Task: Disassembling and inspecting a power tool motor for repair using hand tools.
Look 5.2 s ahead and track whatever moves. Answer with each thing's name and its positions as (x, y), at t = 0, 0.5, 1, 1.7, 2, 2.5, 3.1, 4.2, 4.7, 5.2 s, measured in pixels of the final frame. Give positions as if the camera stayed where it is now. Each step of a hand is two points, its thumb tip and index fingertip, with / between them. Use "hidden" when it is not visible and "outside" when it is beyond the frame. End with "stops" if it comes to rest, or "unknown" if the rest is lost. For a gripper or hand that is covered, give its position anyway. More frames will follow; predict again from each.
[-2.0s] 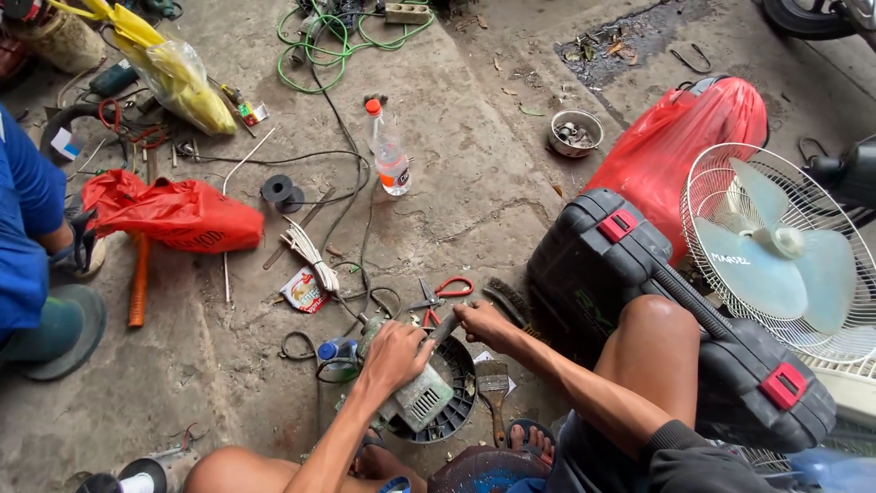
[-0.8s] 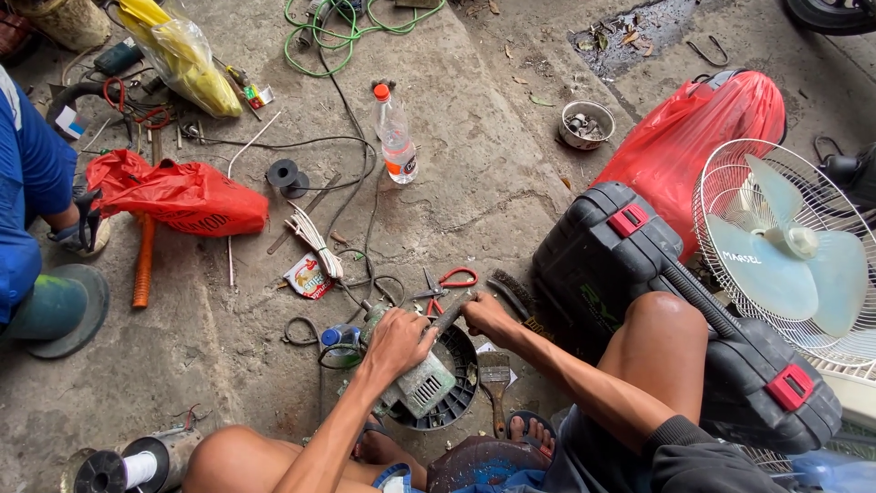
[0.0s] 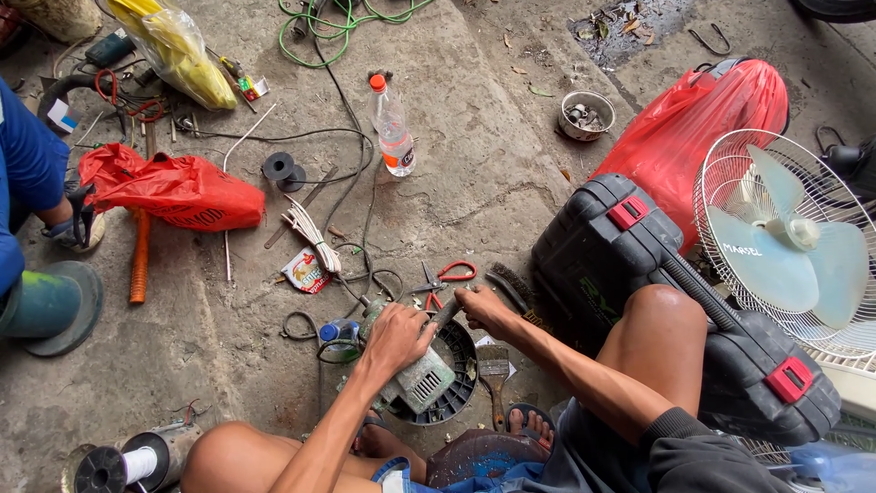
right hand: (455, 299)/(461, 304) (458, 302)/(462, 301) (456, 306)/(461, 309) (480, 314)/(479, 311) (460, 315)/(469, 312) (463, 302)/(459, 297) (454, 299)/(457, 290) (452, 302)/(459, 290) (455, 298)/(463, 295) (461, 298)/(460, 286)

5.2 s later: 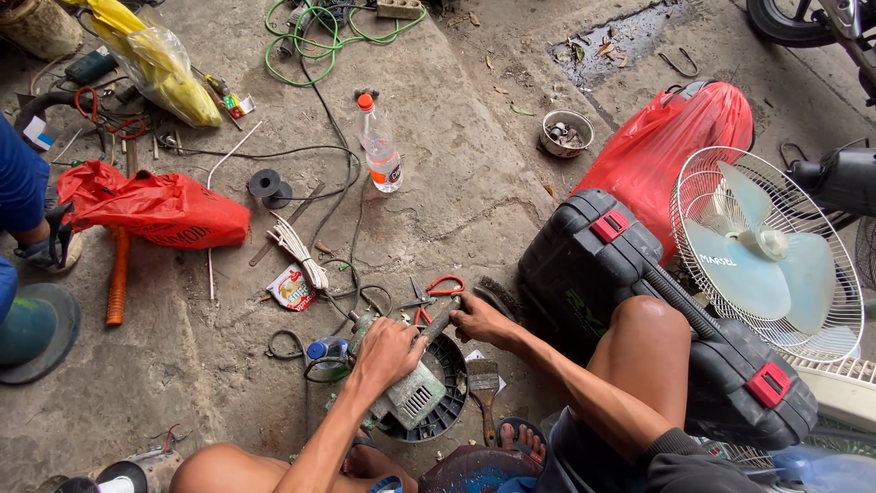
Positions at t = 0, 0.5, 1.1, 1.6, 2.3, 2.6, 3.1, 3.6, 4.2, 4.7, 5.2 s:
gray-green electric power tool: (408, 386) (409, 386) (412, 384) (412, 385) (412, 373) (412, 374) (411, 380) (417, 366) (416, 373) (408, 373) (405, 372)
wire brush with yellow handle: (504, 303) (504, 303) (504, 303) (504, 303) (504, 303) (514, 306) (505, 319) (505, 326) (499, 313) (522, 319) (486, 292)
left hand: (423, 339)/(415, 338) (423, 339)/(415, 339) (423, 341)/(415, 337) (420, 328)/(415, 329) (429, 332)/(421, 317) (432, 329)/(418, 321) (434, 328)/(423, 320) (436, 324)/(427, 313) (438, 306)/(416, 299) (435, 310)/(420, 334) (400, 312)/(377, 311)
right hand: (452, 312)/(451, 300) (458, 319)/(449, 297) (459, 318)/(446, 294) (472, 289)/(467, 281) (495, 320)/(497, 316) (534, 340)/(544, 337) (525, 342)/(526, 345) (518, 342)/(518, 340) (502, 312)/(515, 302) (479, 295)/(500, 293) (445, 269)/(450, 295)

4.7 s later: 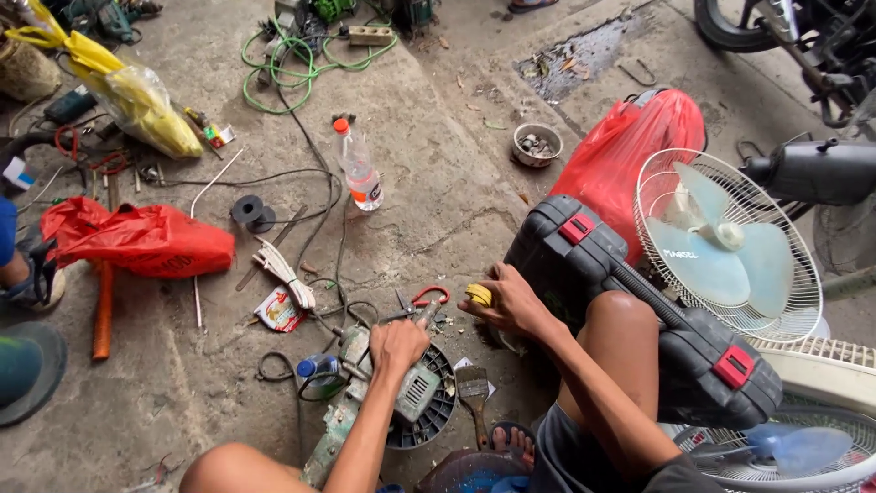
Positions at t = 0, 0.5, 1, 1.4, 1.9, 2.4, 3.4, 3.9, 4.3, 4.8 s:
wire brush with yellow handle: (480, 299) (444, 292) (442, 281) (424, 291) (421, 289) (438, 277) (440, 298) (441, 302) (418, 299) (422, 290)
left hand: (423, 322)/(409, 347) (389, 327)/(366, 327) (372, 323)/(340, 339) (377, 334)/(358, 343) stops
right hand: (464, 303)/(484, 300) (428, 279)/(435, 304) (452, 262)/(444, 288) (414, 290)/(426, 311) (408, 290)/(420, 306) (449, 274)/(454, 296) (422, 298)/(434, 319) (426, 300)/(433, 319) (406, 298)/(417, 316) (415, 290)/(421, 313)

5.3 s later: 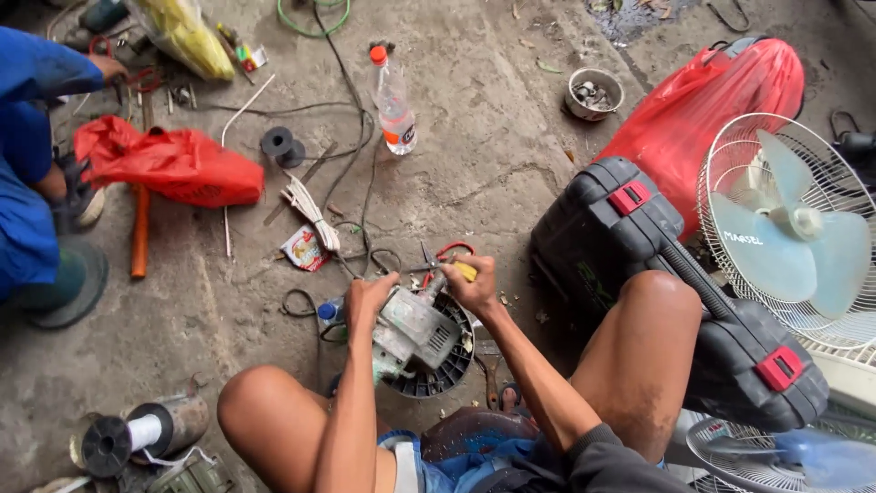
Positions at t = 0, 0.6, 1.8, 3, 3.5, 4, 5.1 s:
gray-green electric power tool: (415, 327) (409, 333) (417, 333) (418, 337) (413, 342) (418, 341) (392, 340)
wire brush with yellow handle: (463, 273) (465, 274) (493, 278) (509, 294) (512, 288) (515, 282) (478, 294)
left hand: (399, 283)/(378, 292) (391, 282)/(374, 294) (444, 283)/(432, 257) (449, 253)/(450, 246) (455, 254)/(453, 253) (461, 263)/(464, 259) (469, 283)/(467, 276)
right hand: (440, 263)/(450, 280) (440, 266)/(448, 283) (472, 277)/(486, 279) (484, 288)/(500, 296) (490, 280)/(507, 292) (495, 274)/(511, 288) (469, 296)/(475, 296)

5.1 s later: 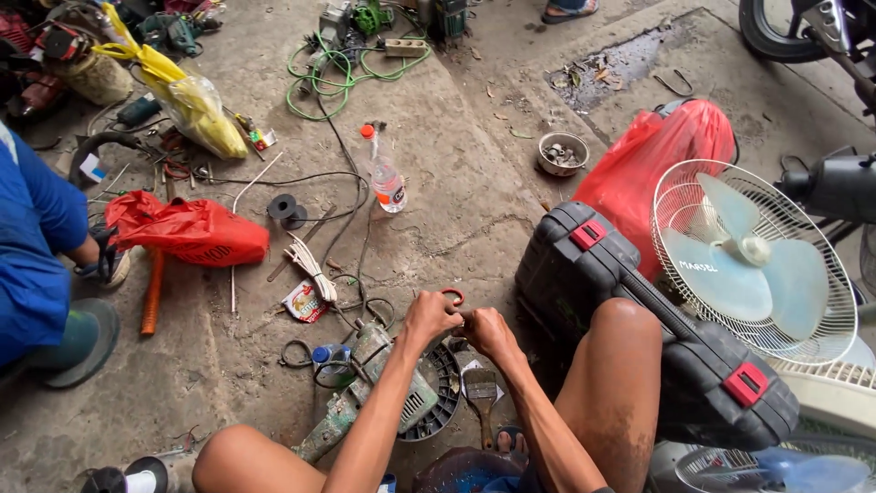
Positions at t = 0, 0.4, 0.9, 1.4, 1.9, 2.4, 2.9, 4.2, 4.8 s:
left hand: (461, 318)/(459, 312) (456, 315)/(458, 316) (450, 311)/(451, 309) (454, 309)/(455, 307) (456, 314)/(454, 314) (440, 304)/(458, 310) (442, 313)/(450, 316) (442, 304)/(459, 309) (455, 318)/(453, 313)

